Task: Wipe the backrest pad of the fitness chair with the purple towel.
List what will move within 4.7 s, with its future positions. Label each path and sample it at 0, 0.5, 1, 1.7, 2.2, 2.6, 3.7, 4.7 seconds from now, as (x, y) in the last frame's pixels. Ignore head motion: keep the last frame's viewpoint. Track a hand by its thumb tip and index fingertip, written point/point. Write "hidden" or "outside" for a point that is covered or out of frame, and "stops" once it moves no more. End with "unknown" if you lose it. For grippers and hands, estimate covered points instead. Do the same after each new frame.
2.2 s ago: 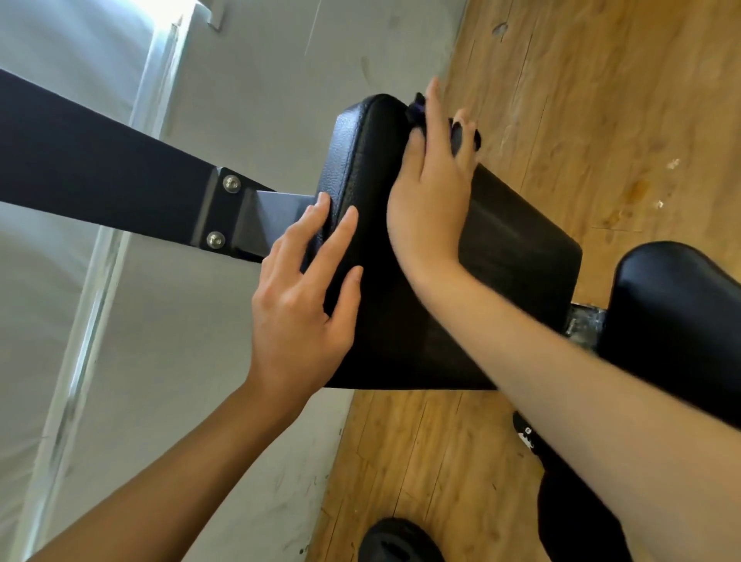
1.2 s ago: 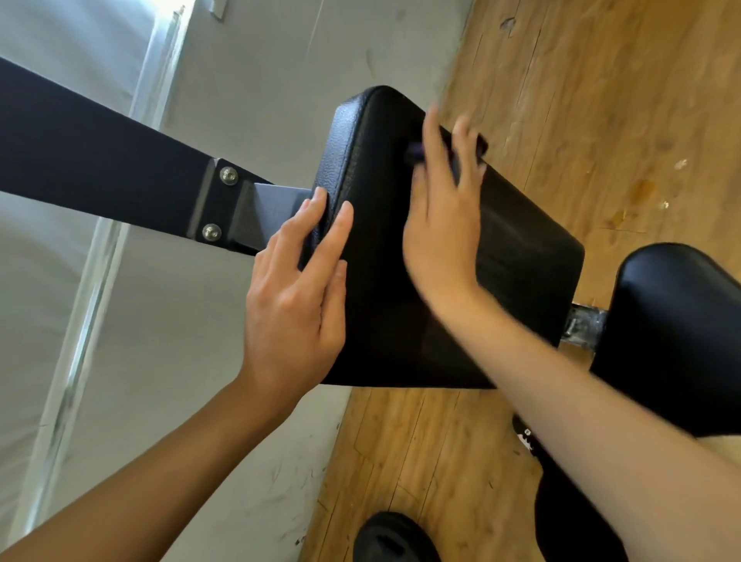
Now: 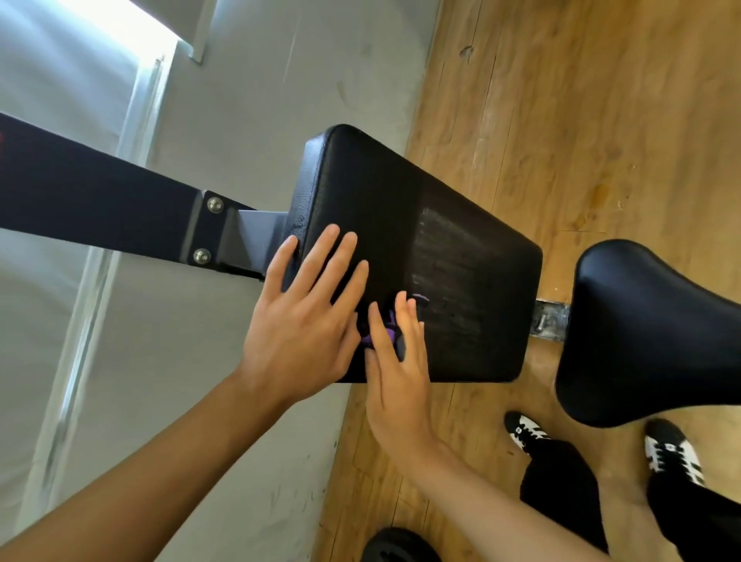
purple and gray towel: (394, 329) (414, 221) (423, 169) (406, 293) (419, 302) (436, 194) (435, 215) (449, 218)
right hand: (370, 345)/(380, 299) (398, 234)/(405, 195) (413, 180)/(423, 138) (382, 312)/(388, 269) (395, 316)/(405, 275) (416, 205)/(429, 166) (418, 228)/(430, 194) (430, 231)/(447, 195)

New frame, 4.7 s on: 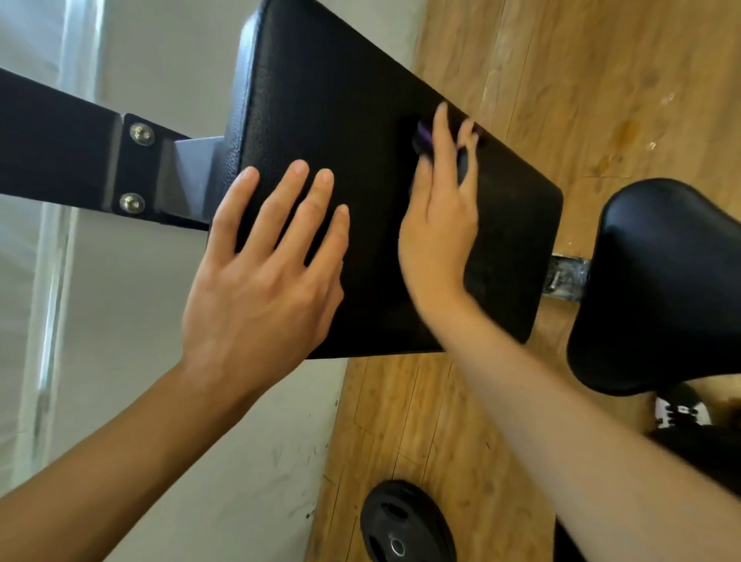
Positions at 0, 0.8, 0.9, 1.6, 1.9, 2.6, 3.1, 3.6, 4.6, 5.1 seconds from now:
purple and gray towel: (448, 144) (434, 239) (463, 127) (444, 133) (427, 178) (468, 119) (434, 183) (457, 142) (467, 164) (451, 234)
right hand: (423, 162)/(446, 110) (403, 262)/(416, 209) (432, 150)/(446, 102) (420, 160)/(433, 115) (402, 178)/(450, 125) (450, 109)/(483, 65) (421, 183)/(442, 127) (434, 139)/(453, 93) (446, 169)/(489, 119) (432, 252)/(455, 207)

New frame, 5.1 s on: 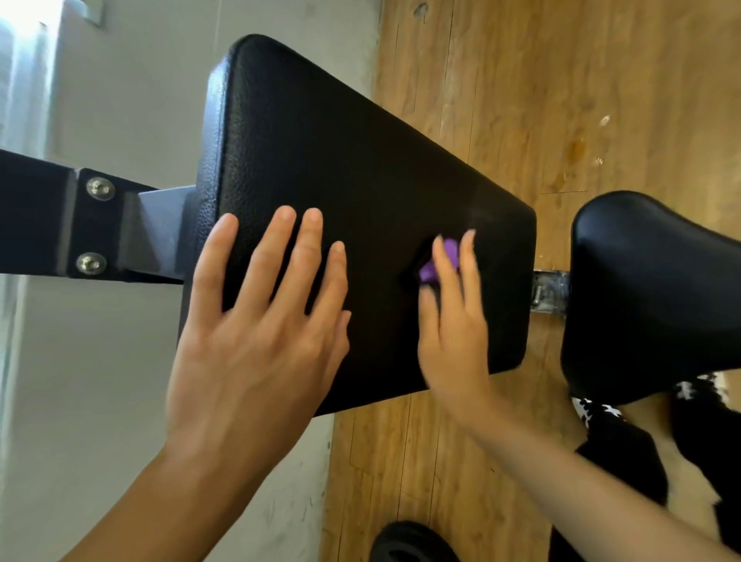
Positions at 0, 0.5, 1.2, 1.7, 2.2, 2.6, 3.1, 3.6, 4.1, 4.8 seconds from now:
purple and gray towel: (442, 263) (456, 259) (455, 316) (465, 318) (457, 316) (482, 197) (485, 190) (482, 178) (489, 176) (489, 294)
left hand: (327, 298)/(311, 235) (412, 273)/(406, 207) (428, 277)/(435, 194) (433, 277)/(442, 196) (432, 277)/(440, 200) (433, 276)/(435, 200) (438, 279)/(447, 205) (429, 281)/(440, 215) stops
right hand: (425, 284)/(442, 235) (441, 286)/(457, 244) (437, 335)/(457, 288) (443, 338)/(463, 296) (435, 342)/(455, 296) (467, 217)/(482, 180) (474, 212)/(485, 173) (471, 200)/(477, 167) (485, 188)/(494, 158) (468, 313)/(480, 271)

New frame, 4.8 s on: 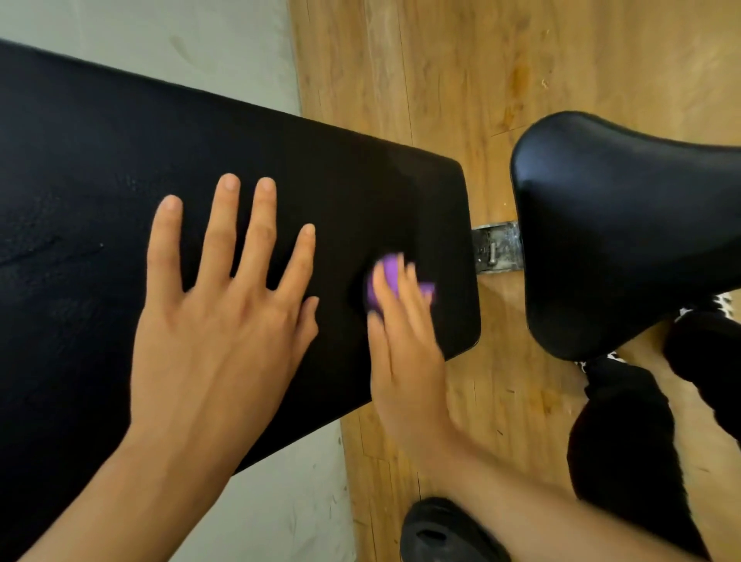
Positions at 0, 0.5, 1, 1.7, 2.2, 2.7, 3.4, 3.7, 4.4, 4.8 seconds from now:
purple and gray towel: (395, 284) (398, 251) (384, 261) (398, 334) (401, 211) (398, 232) (400, 159) (403, 243) (420, 287) (421, 320)
left hand: (305, 294)/(294, 209) (317, 305)/(307, 217) (325, 302)/(316, 212) (342, 294)/(324, 203) (344, 291)/(325, 200) (342, 295)/(324, 207) (344, 295)/(328, 207) (343, 293)/(328, 203) (356, 291)/(344, 198) (356, 289)/(344, 199)
right hand: (375, 312)/(378, 259) (387, 274)/(392, 227) (384, 271)/(388, 225) (385, 344)/(388, 292) (383, 212)/(392, 177) (384, 216)/(404, 172) (376, 161)/(405, 104) (393, 257)/(400, 217) (395, 292)/(410, 246) (392, 316)/(411, 270)

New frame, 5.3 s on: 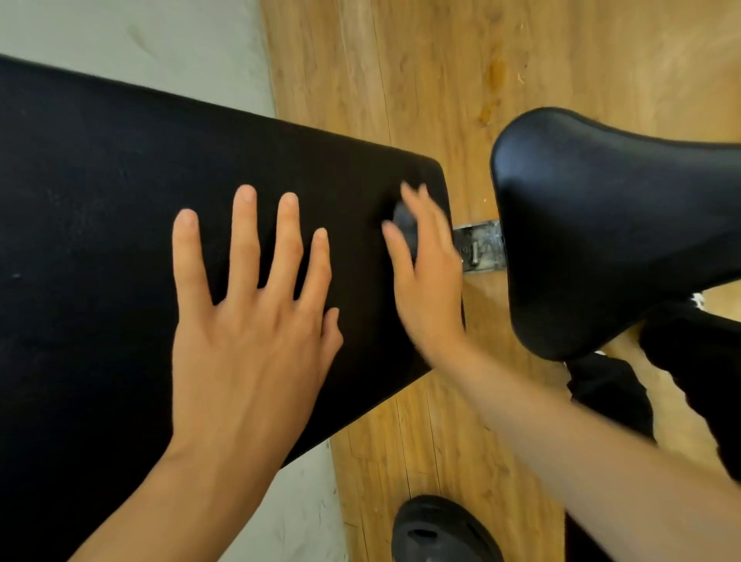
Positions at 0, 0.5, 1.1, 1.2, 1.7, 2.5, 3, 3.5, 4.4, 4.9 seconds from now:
purple and gray towel: (412, 226) (426, 171) (437, 238) (440, 271) (457, 288) (457, 253) (395, 390) (455, 348) (453, 184) (447, 194)
left hand: (334, 304)/(316, 208) (335, 305)/(320, 213) (338, 307)/(326, 214) (339, 311)/(325, 216) (342, 312)/(332, 218) (347, 309)/(338, 225) (358, 328)/(349, 239) (362, 330)/(352, 241) (373, 322)/(365, 229) (373, 328)/(365, 235)
right hand: (391, 226)/(405, 187) (410, 167)/(425, 131) (427, 239)/(428, 206) (427, 273)/(431, 234) (450, 288)/(454, 255) (445, 257)/(462, 226) (373, 412)/(370, 361) (433, 353)/(444, 318) (448, 175)/(446, 162) (446, 168)/(427, 163)

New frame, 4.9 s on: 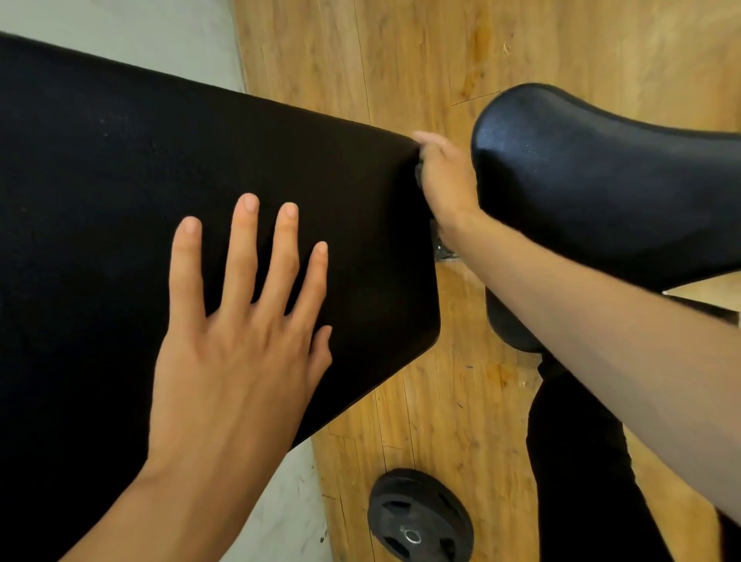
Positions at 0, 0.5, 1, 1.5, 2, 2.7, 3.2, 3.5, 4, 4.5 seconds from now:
purple and gray towel: (424, 176) (421, 170) (431, 254) (436, 323) (439, 297) (396, 142) (362, 182) (353, 175) (45, 187) (316, 205)
left hand: (335, 334)/(325, 230) (333, 328)/(324, 229) (334, 327)/(326, 225) (339, 324)/(333, 221) (344, 329)/(336, 226) (338, 322)/(326, 223) (231, 345)/(182, 261) outside outside unknown
right hand: (423, 147)/(402, 141) (425, 181)/(417, 144) (432, 258)/(434, 229) (440, 307)/(420, 320) (437, 281)/(426, 289) (386, 138)/(390, 115) (344, 169)/(367, 126) (334, 170)/(370, 131) outside (309, 224)/(330, 169)

